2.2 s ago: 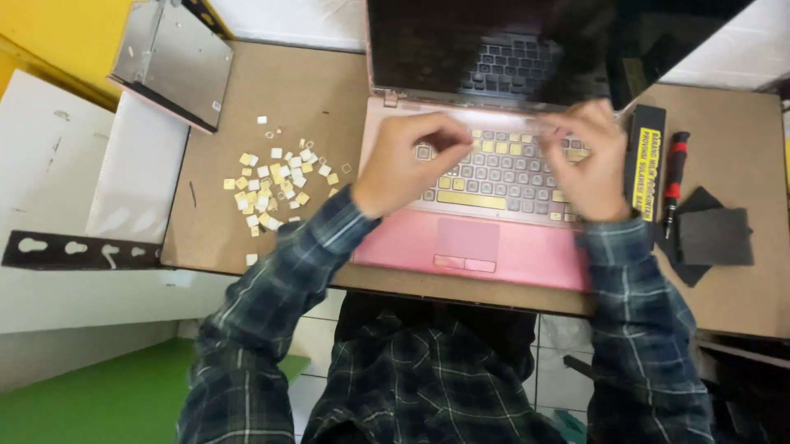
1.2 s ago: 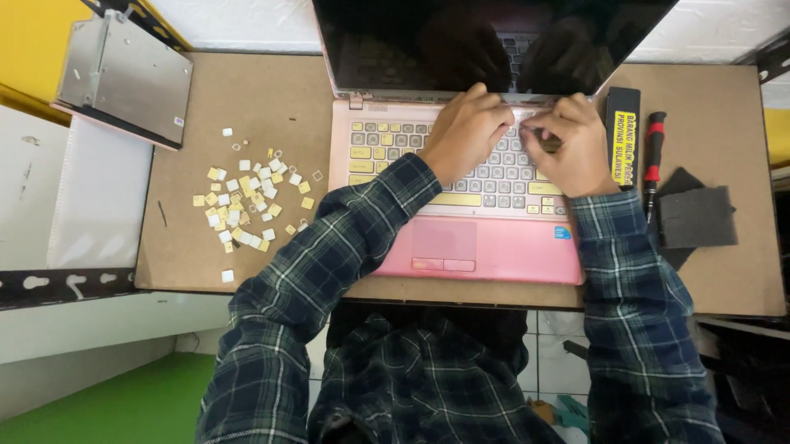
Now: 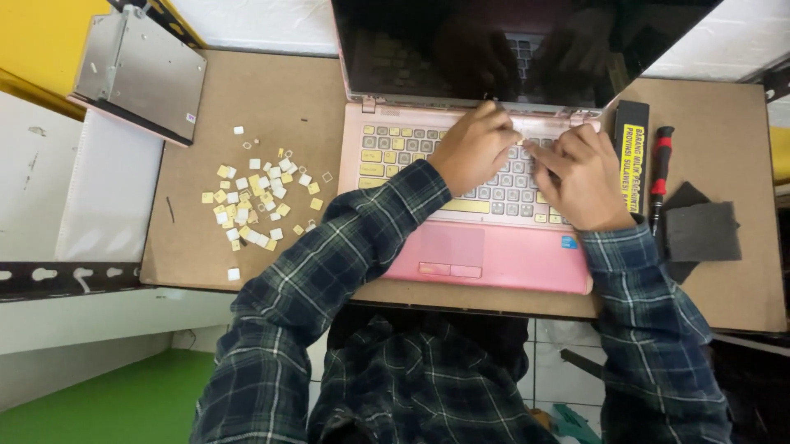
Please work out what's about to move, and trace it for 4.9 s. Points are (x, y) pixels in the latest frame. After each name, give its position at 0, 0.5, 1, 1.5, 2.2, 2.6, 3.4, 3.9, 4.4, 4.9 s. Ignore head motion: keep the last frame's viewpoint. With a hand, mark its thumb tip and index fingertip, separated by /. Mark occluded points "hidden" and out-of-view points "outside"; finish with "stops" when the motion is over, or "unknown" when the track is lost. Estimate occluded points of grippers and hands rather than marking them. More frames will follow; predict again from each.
yellow square keycap: hidden hidden hidden hidden hidden hidden hidden (219, 195) (350, 174) (406, 156)
left hand: (511, 147)/(509, 148) (509, 147)/(511, 149) (511, 147)/(512, 145) (506, 149)/(512, 146) (504, 147)/(515, 146) (508, 145)/(520, 143) (207, 151)/(227, 136) (218, 196)/(215, 190) (346, 180)/(351, 166) (405, 153)/(407, 156)

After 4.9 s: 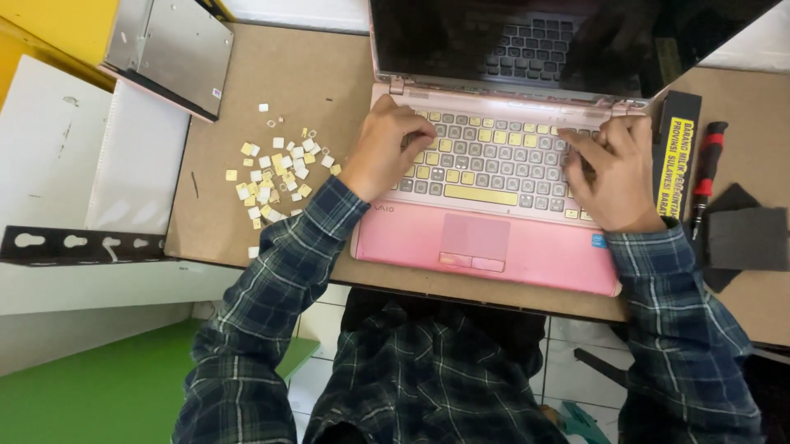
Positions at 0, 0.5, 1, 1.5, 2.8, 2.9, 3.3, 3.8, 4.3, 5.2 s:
left hand: (432, 137)/(434, 139) (403, 148)/(431, 141) (420, 156)/(428, 149) (420, 154)/(428, 148) (408, 151)/(425, 146) (406, 153)/(425, 145) stops
right hand: (569, 148)/(564, 129) (569, 148)/(566, 129) (454, 163)/(442, 150) (454, 163)/(440, 149) (449, 167)/(438, 150) (449, 165)/(437, 148) (462, 154)/(449, 134) (447, 162)/(437, 146) (444, 171)/(436, 149) (462, 154)/(454, 142)

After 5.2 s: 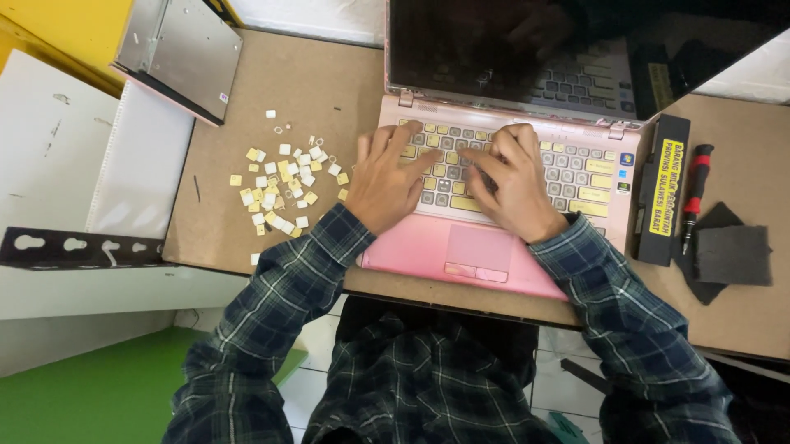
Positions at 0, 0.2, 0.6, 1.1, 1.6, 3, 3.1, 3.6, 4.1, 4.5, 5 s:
left hand: (414, 169)/(438, 158) (414, 170)/(436, 156) (423, 163)/(444, 161) (436, 163)/(447, 158) (426, 161)/(448, 152) (432, 162)/(462, 143) (422, 159)/(453, 140) (427, 165)/(448, 149) (416, 156)/(439, 139) (431, 170)/(451, 152) (251, 136)/(259, 131)
right hand: (471, 167)/(462, 155) (462, 172)/(458, 162) (464, 170)/(460, 161) (457, 170)/(457, 161) (475, 161)/(471, 146) (489, 154)/(478, 140) stops

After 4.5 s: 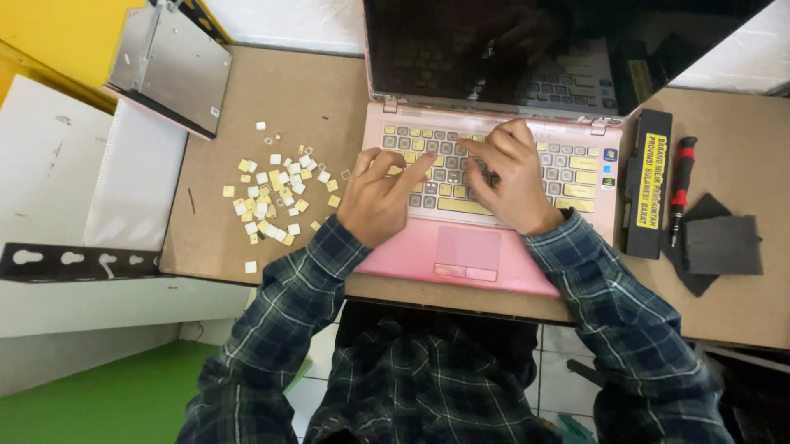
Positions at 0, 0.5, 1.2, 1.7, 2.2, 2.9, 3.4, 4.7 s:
yellow square keycap: hidden hidden hidden hidden hidden (359, 184) (405, 173) hidden
left hand: (416, 174)/(434, 156) (241, 148)/(248, 143) (299, 203)/(301, 191) (285, 162)/(278, 163) (326, 193)/(337, 172) (353, 185)/(343, 148) (398, 202)/(398, 165) (450, 151)/(471, 104)
right hand: (469, 158)/(458, 144) (469, 153)/(458, 144) (471, 157)/(461, 146) (472, 159)/(461, 148) (473, 158)/(462, 148) (474, 157)/(463, 148) (456, 190)/(451, 174) (502, 147)/(496, 141)

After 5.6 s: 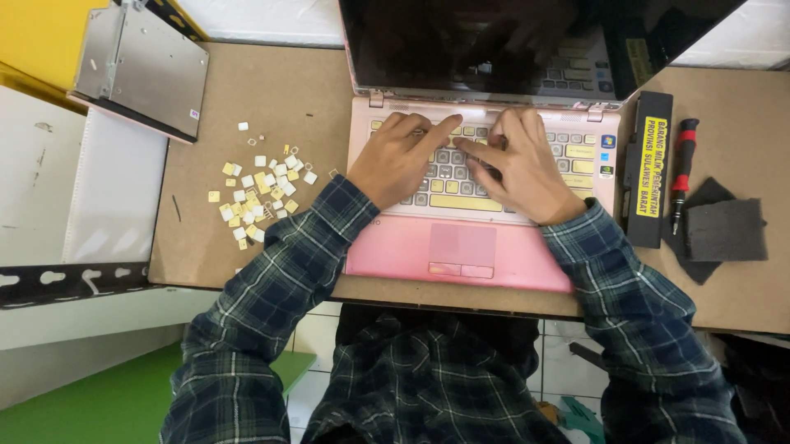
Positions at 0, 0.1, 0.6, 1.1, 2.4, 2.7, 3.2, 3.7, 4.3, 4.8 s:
left hand: (424, 141)/(457, 117) (422, 140)/(458, 118) (424, 142)/(454, 121) (426, 144)/(453, 123) (435, 143)/(449, 111) (454, 158)/(453, 122) (451, 151)/(460, 114) (439, 147)/(455, 123) (428, 148)/(462, 125) (435, 149)/(462, 129)

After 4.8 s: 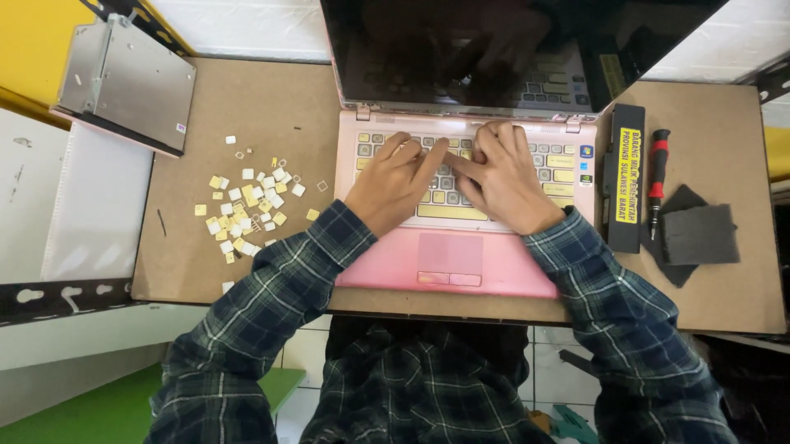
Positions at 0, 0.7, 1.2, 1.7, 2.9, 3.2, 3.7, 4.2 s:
left hand: (422, 161)/(447, 141) (420, 159)/(437, 136) (420, 163)/(448, 139) (415, 156)/(438, 137) (415, 159)/(431, 152) (412, 157)/(434, 155) (407, 155)/(434, 155) (270, 129)/(294, 76)
right hand: (458, 170)/(452, 166) (456, 168)/(446, 161) (456, 169)/(448, 162) (458, 168)/(447, 157) (455, 169)/(445, 159) (454, 169)/(444, 157) (471, 155)/(457, 144) (469, 157)/(457, 146)

